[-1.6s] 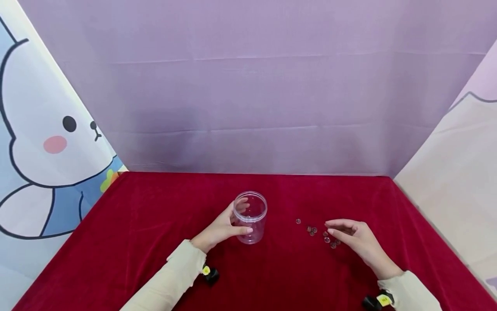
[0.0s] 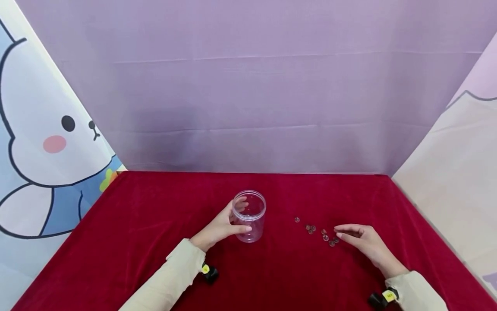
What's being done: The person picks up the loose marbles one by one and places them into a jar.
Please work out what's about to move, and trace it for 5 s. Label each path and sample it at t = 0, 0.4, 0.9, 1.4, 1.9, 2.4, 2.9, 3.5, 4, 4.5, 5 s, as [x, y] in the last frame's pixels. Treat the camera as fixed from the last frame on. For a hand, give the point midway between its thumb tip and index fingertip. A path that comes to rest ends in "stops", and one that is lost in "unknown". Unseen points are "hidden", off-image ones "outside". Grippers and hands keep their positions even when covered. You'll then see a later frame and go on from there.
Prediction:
small glass marble: [336, 241] [336, 241] [336, 241] [336, 241] [336, 240] [336, 238] [337, 236] [336, 234] [332, 235] [325, 233] [319, 235]
right hand: [335, 232] [335, 234] [335, 238] [333, 240] [333, 240] [334, 239] [334, 237] [334, 235] [329, 236] [324, 235] [316, 236]

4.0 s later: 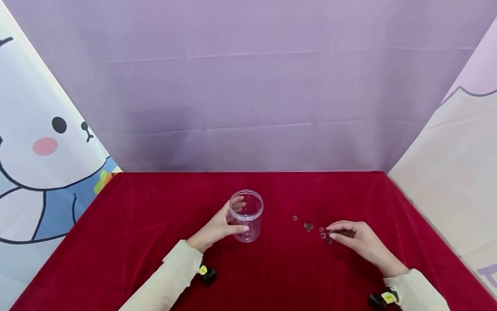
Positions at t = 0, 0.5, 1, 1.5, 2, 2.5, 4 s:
small glass marble: [329, 232] [323, 231] [317, 233] [309, 232] [299, 232] [295, 231] [283, 225]
right hand: [327, 233] [322, 233] [314, 235] [307, 233] [297, 234] [293, 232] [280, 227]

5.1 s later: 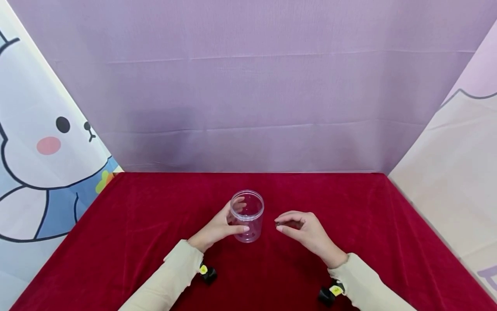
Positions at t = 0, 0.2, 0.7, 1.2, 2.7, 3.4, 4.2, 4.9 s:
small glass marble: [277, 225] [276, 223] [272, 218] [270, 211] [261, 194] [258, 196] [258, 196] hidden
right hand: [274, 226] [273, 224] [269, 220] [267, 214] [259, 196] [256, 197] [256, 197] [261, 196]

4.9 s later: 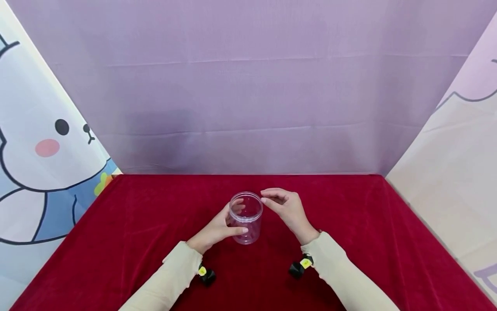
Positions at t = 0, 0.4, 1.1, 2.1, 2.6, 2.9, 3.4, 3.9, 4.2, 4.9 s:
right hand: [260, 197] [275, 201] [289, 206] [306, 215] [312, 222] [317, 227] [320, 233] [324, 234] [325, 234] [326, 237]

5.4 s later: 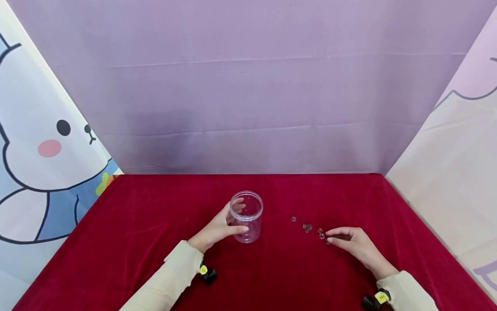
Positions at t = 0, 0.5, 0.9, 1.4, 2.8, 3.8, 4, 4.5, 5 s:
small glass marble: [328, 243] [328, 243] [327, 241] [326, 240] [326, 238] [326, 230] [324, 228] [316, 225] [308, 225]
right hand: [326, 238] [326, 240] [325, 242] [324, 241] [325, 238] [325, 231] [322, 229] [314, 226] [306, 226]

